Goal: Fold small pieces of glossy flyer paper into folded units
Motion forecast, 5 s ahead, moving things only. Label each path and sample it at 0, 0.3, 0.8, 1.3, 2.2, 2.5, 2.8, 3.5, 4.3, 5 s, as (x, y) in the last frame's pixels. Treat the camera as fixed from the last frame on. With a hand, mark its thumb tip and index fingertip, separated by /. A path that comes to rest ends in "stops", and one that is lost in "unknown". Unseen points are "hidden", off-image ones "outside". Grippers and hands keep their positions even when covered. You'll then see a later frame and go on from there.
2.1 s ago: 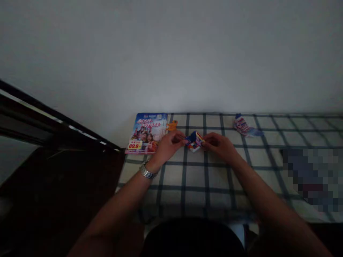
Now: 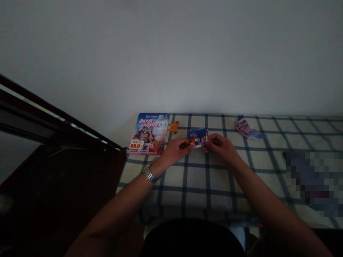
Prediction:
folded glossy flyer paper: (198, 137) (198, 137) (199, 136) (196, 140) (193, 144) (193, 145) (194, 145) (194, 145) (194, 144) (196, 146)
left hand: (196, 146)/(191, 151) (195, 145)/(191, 150) (193, 143)/(190, 147) (191, 143)/(191, 131) (193, 146)/(192, 139) (193, 146)/(193, 139) (193, 145)/(193, 139) (192, 144)/(192, 139) (194, 146)/(194, 142) (194, 146)/(197, 144)
right hand: (205, 143)/(208, 142) (204, 143)/(208, 142) (203, 144)/(206, 144) (202, 146)/(203, 144) (202, 147)/(199, 141) (200, 147)/(197, 141) (198, 149)/(197, 140) (201, 146)/(194, 139) (199, 148)/(195, 144) (202, 145)/(203, 139)

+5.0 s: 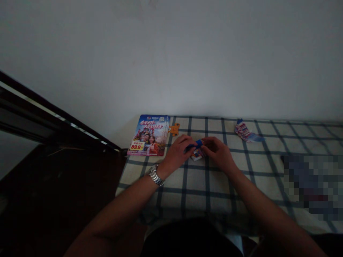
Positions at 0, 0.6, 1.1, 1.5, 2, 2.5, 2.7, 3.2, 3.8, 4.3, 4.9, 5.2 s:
folded glossy flyer paper: (196, 148) (196, 149) (193, 141) (191, 144) (195, 148) (196, 148) (196, 148) (196, 149) (195, 149) stops
left hand: (194, 148)/(197, 146) (204, 160)/(201, 145) (189, 143)/(193, 137) (188, 142)/(187, 138) (192, 146)/(191, 143) (194, 150)/(193, 143) stops
right hand: (202, 147)/(203, 141) (202, 146)/(202, 142) (201, 148)/(199, 142) (198, 151)/(199, 141) (197, 152)/(196, 141) (198, 152)/(196, 141) (197, 151)/(195, 142) (198, 151)/(195, 144) (199, 151)/(195, 143) (199, 150)/(193, 142) (197, 151)/(192, 147) (198, 151)/(194, 148)

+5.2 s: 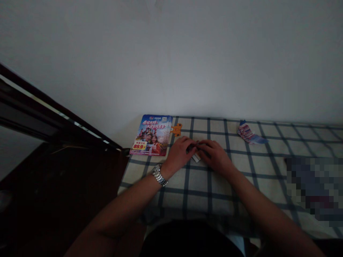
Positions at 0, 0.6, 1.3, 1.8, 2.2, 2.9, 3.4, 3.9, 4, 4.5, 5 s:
folded glossy flyer paper: (196, 152) (197, 152) (198, 150) (198, 152) (199, 150) (201, 149) (199, 150) (199, 149) (199, 148) (199, 154) (202, 158)
left hand: (196, 149)/(197, 145) (200, 155)/(201, 147) (196, 151)/(195, 140) (195, 147)/(195, 145) (195, 145)/(193, 144) (196, 144)/(194, 143) (196, 143)/(192, 146) (196, 145)/(193, 143) (196, 145)/(193, 142) (199, 147)/(199, 144) (201, 151)/(201, 150)
right hand: (200, 152)/(196, 148) (202, 150)/(199, 149) (204, 148)/(202, 144) (204, 150)/(202, 147) (206, 147)/(205, 145) (208, 145)/(207, 146) (208, 145)/(208, 148) (207, 146)/(207, 147) (208, 145)/(208, 146) (206, 149)/(205, 147) (205, 151)/(205, 150)

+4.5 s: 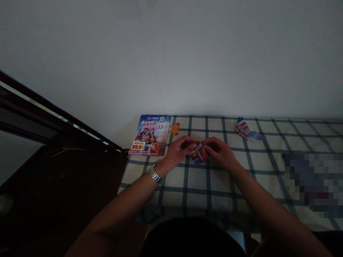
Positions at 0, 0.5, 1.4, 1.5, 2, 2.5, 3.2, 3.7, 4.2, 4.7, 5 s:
left hand: (197, 146)/(197, 143) (199, 150)/(199, 148) (200, 150)/(199, 149) (200, 150)/(198, 149) (199, 150)/(197, 149) (199, 150)/(197, 150) (198, 148)/(198, 146) (197, 146)/(193, 146) (195, 144)/(193, 145) (196, 145)/(195, 146) (197, 146)/(195, 148)
right hand: (204, 148)/(203, 145) (203, 150)/(203, 148) (203, 149)/(203, 148) (203, 148)/(203, 148) (204, 146)/(202, 149) (201, 150)/(202, 150) (205, 144)/(207, 146) (202, 147)/(202, 148) (203, 146)/(204, 149) (201, 148)/(202, 151) (207, 141)/(207, 145)

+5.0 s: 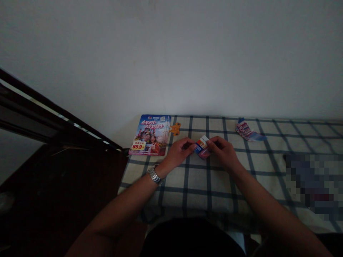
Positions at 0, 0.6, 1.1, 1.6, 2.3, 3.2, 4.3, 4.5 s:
folded glossy flyer paper: (202, 148) (199, 151) (199, 156) (200, 154) (194, 146) stops
left hand: (197, 146)/(195, 148) (195, 146)/(192, 150) (199, 149)/(197, 151) (198, 148)/(196, 151) (190, 146)/(190, 144) (193, 158)/(196, 154) (193, 152)/(194, 151) (192, 155)/(193, 150)
right hand: (207, 141)/(207, 145) (204, 146)/(203, 147) (202, 149)/(202, 151) (203, 146)/(200, 149) (200, 155)/(197, 153) stops

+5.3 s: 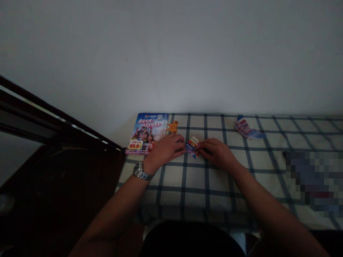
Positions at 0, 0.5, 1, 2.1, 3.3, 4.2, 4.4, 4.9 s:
left hand: (187, 152)/(184, 150) (192, 152)/(193, 148) (193, 150)/(191, 146) (192, 146)/(192, 144) (195, 145)/(194, 144) (195, 145)/(195, 144) (195, 144)/(195, 142) (192, 141)/(192, 142)
right hand: (200, 151)/(198, 150) (201, 150)/(199, 150) (201, 148)/(200, 148) (198, 146)/(196, 140) (200, 144)/(200, 147) (200, 144)/(200, 149) (201, 143)/(201, 148) (205, 141)/(204, 145)

